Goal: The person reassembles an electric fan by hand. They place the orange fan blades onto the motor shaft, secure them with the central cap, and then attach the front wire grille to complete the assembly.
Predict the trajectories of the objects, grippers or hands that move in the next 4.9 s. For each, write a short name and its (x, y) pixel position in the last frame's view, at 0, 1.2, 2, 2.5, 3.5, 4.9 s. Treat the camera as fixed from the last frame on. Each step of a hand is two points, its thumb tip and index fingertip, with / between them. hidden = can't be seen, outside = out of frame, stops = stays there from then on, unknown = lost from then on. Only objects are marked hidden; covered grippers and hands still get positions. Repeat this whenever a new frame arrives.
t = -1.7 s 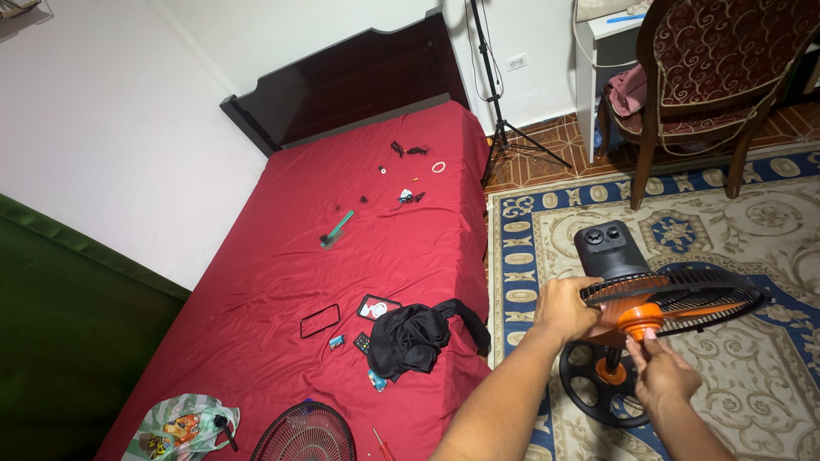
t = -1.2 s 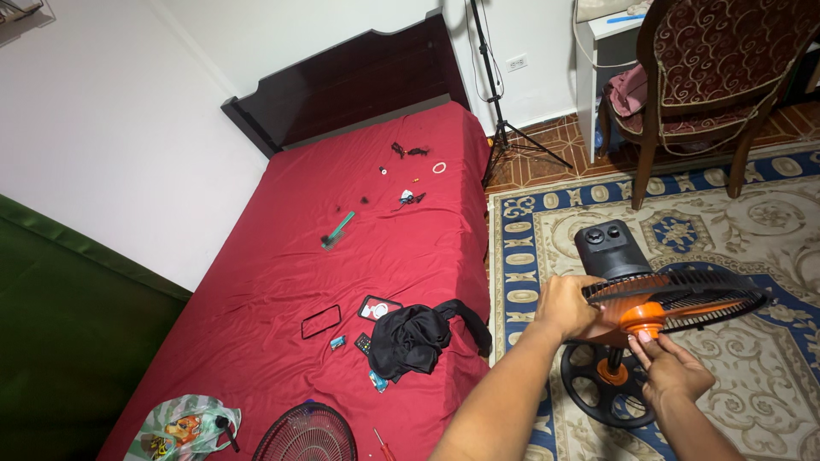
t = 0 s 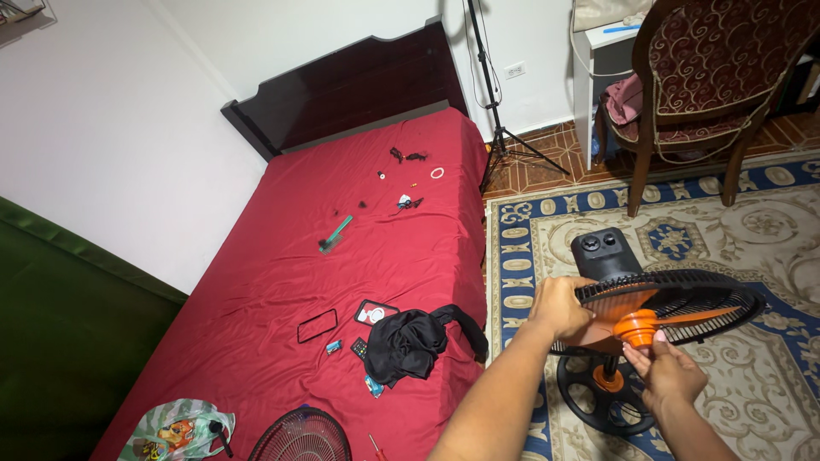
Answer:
right hand: (655, 327)/(649, 334) (649, 336)/(618, 339) (643, 338)/(649, 337) (655, 333)/(651, 337) (663, 331)/(616, 341) (654, 331)/(640, 341)

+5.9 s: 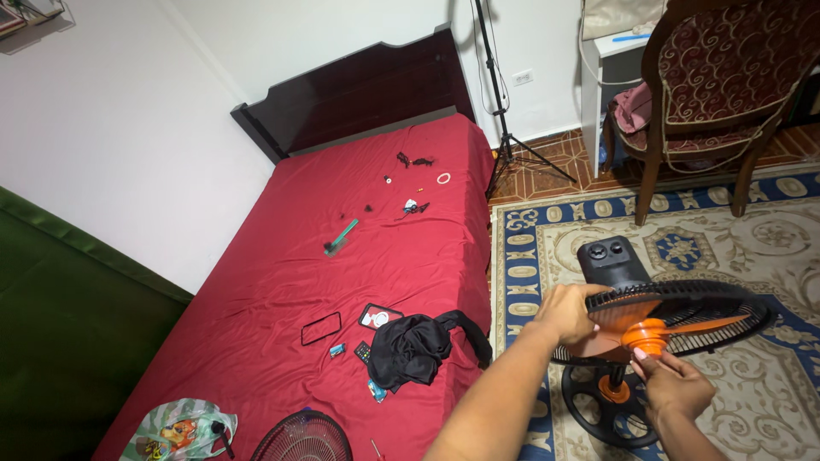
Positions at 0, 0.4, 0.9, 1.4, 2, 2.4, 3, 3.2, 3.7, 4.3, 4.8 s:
orange fan blade cap: (647, 342) (643, 341) (642, 338) (646, 344) (653, 360) (659, 370) (648, 363) (651, 367) (649, 366) (653, 357) (654, 356)
left hand: (597, 330)/(609, 290) (592, 325)/(606, 291) (591, 323)/(604, 289) (587, 321)/(608, 289) (587, 321)/(608, 290) (586, 323)/(611, 291) (592, 328)/(613, 296) (602, 335)/(611, 298) (635, 322)/(629, 283) (618, 315)/(642, 292) (620, 310)/(641, 289)
right hand: (640, 346)/(653, 346) (643, 342)/(647, 345) (652, 331)/(636, 347) (666, 341)/(621, 352) (681, 356)/(656, 346) (684, 367)/(678, 354) (671, 361)/(661, 355) (676, 362)/(665, 354) (634, 337)/(663, 336) (626, 336)/(643, 338) (628, 337)/(645, 341)

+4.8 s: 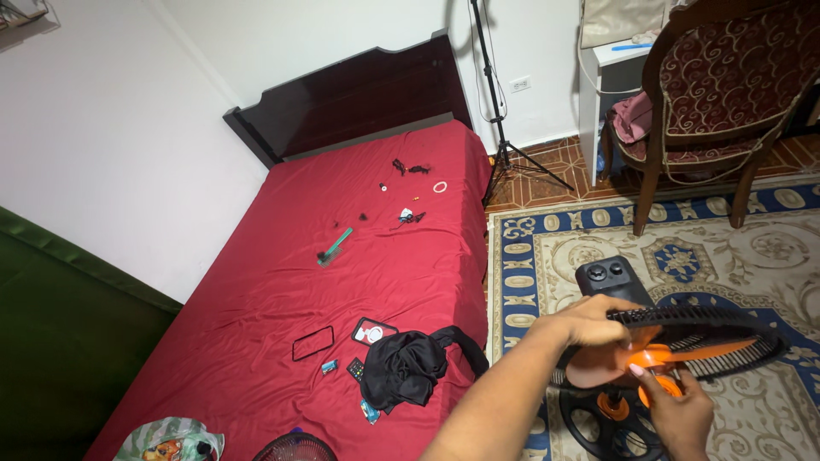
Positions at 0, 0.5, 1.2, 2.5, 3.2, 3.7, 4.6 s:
orange fan blade cap: (662, 387) (664, 412) (663, 395) (658, 391) (655, 382) (660, 381) (661, 390)
orange fan blades: (648, 356) (648, 363) (653, 371) (653, 378) (651, 370) (655, 371) (659, 380)
black pedestal fan: (644, 327) (649, 333) (653, 340) (651, 348) (647, 338) (652, 339) (656, 344)
left hand: (627, 340)/(649, 316) (629, 353)/(651, 317) (630, 365)/(651, 322) (631, 381)/(651, 340) (623, 351)/(640, 321) (625, 351)/(646, 324) (631, 360)/(652, 327)
right hand: (635, 366)/(653, 369) (660, 400)/(670, 387) (657, 397)/(677, 395) (651, 393)/(666, 388) (652, 383)/(669, 383) (663, 382)/(671, 384) (658, 391)/(648, 379)

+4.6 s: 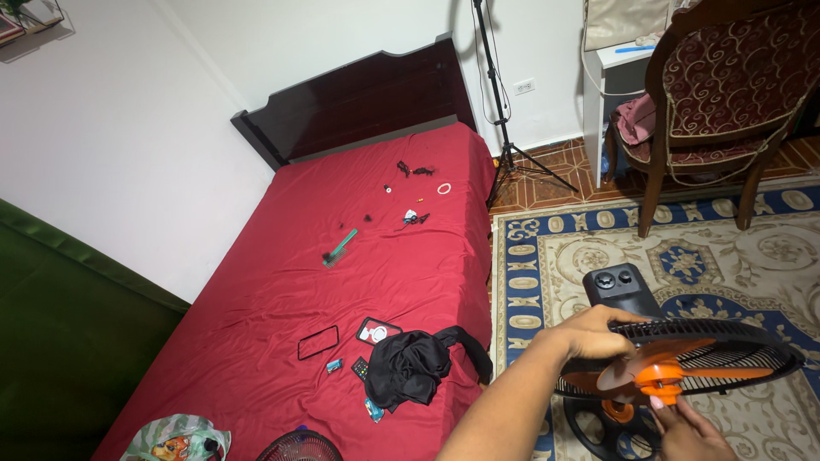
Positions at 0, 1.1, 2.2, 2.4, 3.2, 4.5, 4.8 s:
orange fan blade cap: (662, 388) (657, 376) stops
left hand: (630, 356)/(652, 324) (627, 347)/(645, 316) (620, 346)/(634, 313) stops
right hand: (659, 389)/(650, 377) (655, 379)/(663, 378) (652, 378)/(666, 382) (661, 377)/(668, 381) (649, 375)/(669, 377) (652, 377)/(668, 382) (653, 374)/(664, 376)

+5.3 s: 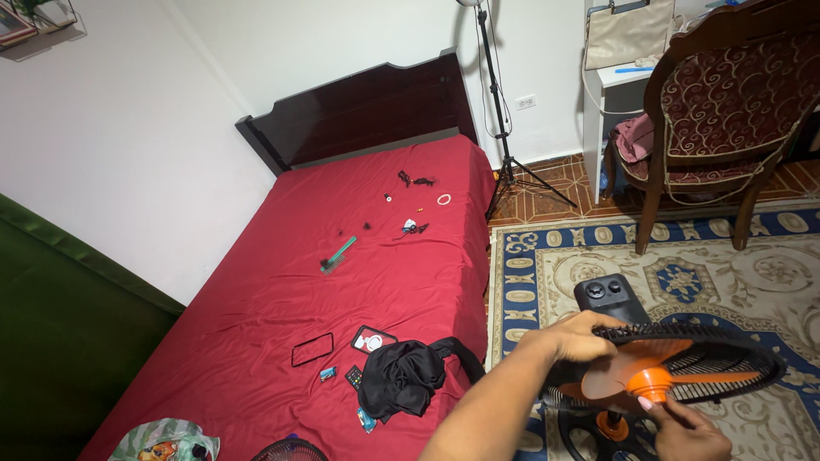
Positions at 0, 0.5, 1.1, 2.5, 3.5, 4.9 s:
orange fan blade cap: (652, 389) (648, 383) (647, 386) (626, 340) (616, 337) (629, 354)
orange fan blades: (647, 378) (643, 371) (642, 374) (614, 328) stops
black pedestal fan: (644, 346) (639, 340) (643, 346) (618, 309) (608, 305) (619, 317)
left hand: (612, 354)/(629, 330) (607, 346)/(622, 326) (612, 366)/(633, 330) (614, 280)/(618, 260) (596, 283)/(594, 264) (614, 295)/(605, 272)
right hand: (645, 392)/(663, 394) (654, 382)/(651, 388) (661, 382)/(647, 379) (623, 354)/(642, 350) (625, 340)/(624, 342) (637, 356)/(619, 368)

